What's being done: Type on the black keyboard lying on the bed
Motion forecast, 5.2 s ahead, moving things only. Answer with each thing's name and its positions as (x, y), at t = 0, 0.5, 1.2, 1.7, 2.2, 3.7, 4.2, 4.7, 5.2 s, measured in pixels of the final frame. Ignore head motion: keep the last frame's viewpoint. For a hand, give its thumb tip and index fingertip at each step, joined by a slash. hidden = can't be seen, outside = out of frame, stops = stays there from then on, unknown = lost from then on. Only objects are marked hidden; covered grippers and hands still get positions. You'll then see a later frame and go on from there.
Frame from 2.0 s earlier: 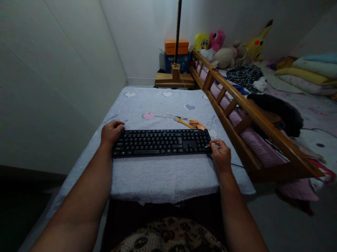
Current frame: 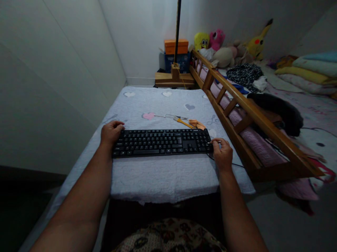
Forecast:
small cotton swab: (212, 141) (212, 144) (212, 141) (212, 143) (213, 146) (213, 150) (213, 147) (213, 145) (213, 150)
right hand: (215, 141)/(212, 142) (215, 142)/(213, 143) (214, 141)/(212, 142) (215, 142)/(212, 142) (216, 145)/(213, 145) (217, 147)/(214, 149) (216, 145)/(213, 146) (215, 145)/(212, 146) (217, 148)/(214, 149)

